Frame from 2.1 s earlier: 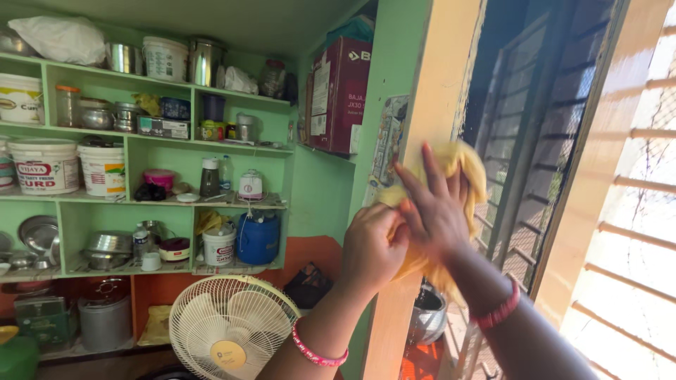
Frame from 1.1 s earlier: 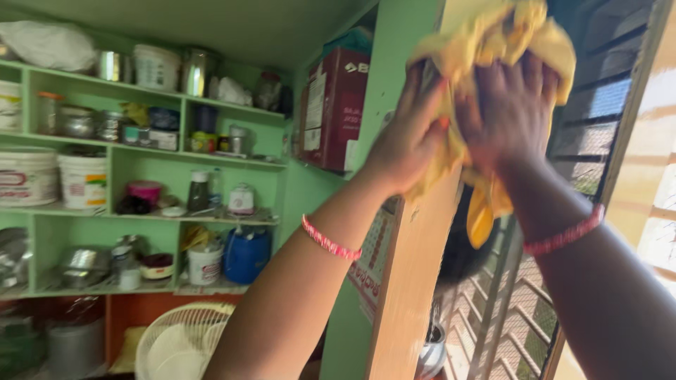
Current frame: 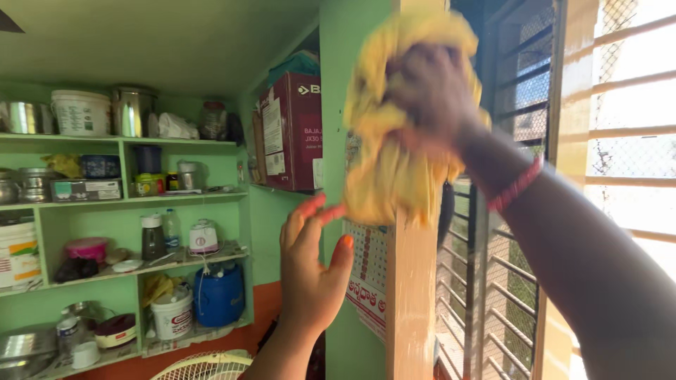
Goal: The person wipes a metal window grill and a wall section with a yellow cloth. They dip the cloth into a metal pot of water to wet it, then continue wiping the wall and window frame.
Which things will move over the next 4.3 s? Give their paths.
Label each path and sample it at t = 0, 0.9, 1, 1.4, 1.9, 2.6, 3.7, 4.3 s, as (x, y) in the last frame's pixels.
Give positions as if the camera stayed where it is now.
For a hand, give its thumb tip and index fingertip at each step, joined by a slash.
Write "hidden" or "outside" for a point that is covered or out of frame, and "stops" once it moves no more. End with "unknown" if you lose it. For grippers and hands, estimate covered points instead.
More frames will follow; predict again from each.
yellow cloth: (407, 121) (473, 38) (469, 48) (475, 197) (466, 19) (513, 16) (585, 3) (587, 110)
wooden window shutter with glass pane: (481, 201) (501, 176) (513, 180) (541, 170) (513, 163) (522, 167) (496, 173) (493, 170)
left hand: (352, 235)/(341, 209) (447, 178)/(440, 118) (460, 168)/(438, 113) (493, 148)/(466, 106) (468, 161)/(469, 117) (467, 158)/(473, 109) (579, 220)/(564, 171) (578, 220)/(573, 171)
right hand: (393, 136)/(388, 103) (454, 46)/(473, 7) (462, 61)/(466, 30) (467, 226)/(455, 182) (466, 20)/outside outside/(503, 5) (548, 8)/outside (566, 115)/(589, 66)

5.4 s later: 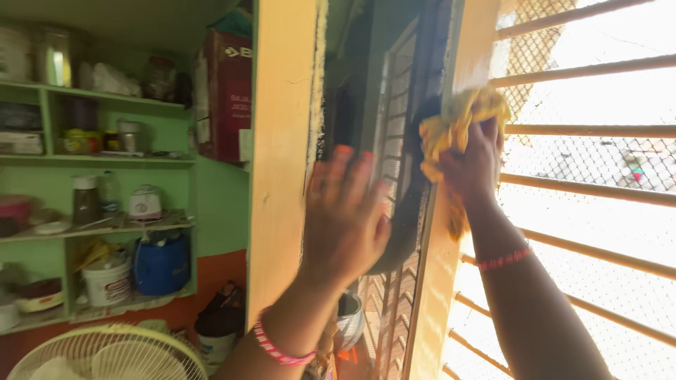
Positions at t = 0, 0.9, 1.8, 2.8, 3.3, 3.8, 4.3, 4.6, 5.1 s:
yellow cloth: (462, 137) (432, 57) (341, 261) (216, 195) (269, 117) (279, 260) (277, 90) (263, 281) outside
wooden window shutter with glass pane: (370, 179) (366, 166) (331, 223) (348, 214) (357, 199) (368, 195) (368, 196) (345, 202) (324, 267)
left hand: (380, 213)/(379, 183) (294, 194)/(251, 151) (216, 262)/(204, 225) (249, 215)/(256, 213) (272, 181)/(256, 150) (302, 270)/(275, 209) (300, 118)/(286, 76) (271, 223)/(259, 188) outside
right hand: (449, 154)/(459, 111) (388, 76)/(417, 33) (317, 298)/(322, 252) (290, 237)/(296, 196) (298, 239)/(301, 199) (301, 237)/(303, 195) (311, 230)/(312, 198) (301, 235)/(307, 204) outside/(275, 363)

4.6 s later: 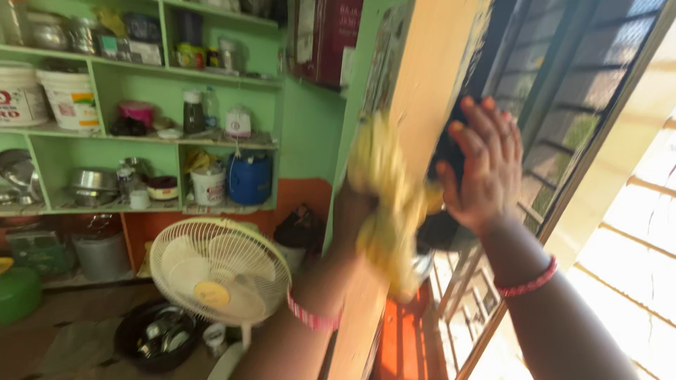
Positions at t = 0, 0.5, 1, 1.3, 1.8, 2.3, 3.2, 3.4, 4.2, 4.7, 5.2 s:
yellow cloth: (389, 201) (322, 355) outside (513, 289) (440, 275) (438, 248) outside outside outside outside outside
wooden window shutter with glass pane: (507, 127) (458, 197) (452, 216) (458, 204) (501, 185) (523, 153) (544, 74) (525, 85) (547, 59) (536, 66) (555, 68)
left hand: (405, 142)/(399, 102) (330, 325)/(329, 304) (341, 303)/(339, 285) (372, 241)/(343, 201) (383, 226)/(355, 190) (396, 236)/(359, 190) (475, 85)/(471, 1) (455, 85)/(467, 6) (479, 52)/outside (474, 54)/(505, 1) (475, 54)/(502, 16)
right hand: (440, 158)/(457, 124) (382, 317)/(391, 277) (569, 340)/(511, 327) (472, 261)/(484, 230) (408, 283)/(412, 259) (407, 278)/(412, 247) outside outside outside outside outside

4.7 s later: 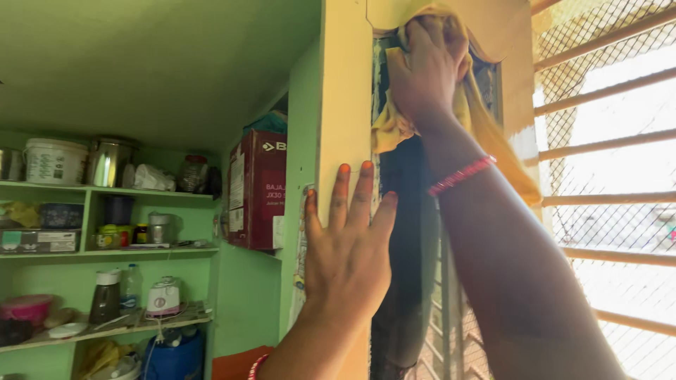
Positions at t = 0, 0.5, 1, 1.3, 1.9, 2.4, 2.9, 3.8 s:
yellow cloth: (444, 90) (505, 159) (513, 153) (512, 238) (514, 114) (520, 289) outside (368, 271)
wooden window shutter with glass pane: (428, 237) (443, 237) (434, 234) (436, 235) (431, 229) (424, 276) (424, 311) (438, 280)
left hand: (377, 233)/(387, 194) (378, 233)/(388, 204) (461, 323)/(457, 250) (463, 323)/(461, 247) (460, 322)/(458, 243) (362, 374)/(323, 312) outside/(300, 357) (315, 332)/(267, 275)
right hand: (399, 60)/(410, 32) (478, 133)/(486, 107) (487, 122)/(491, 98) (485, 220)/(488, 191) (493, 83)/(535, 53) (503, 261)/(544, 230) outside (344, 324)/(290, 259)

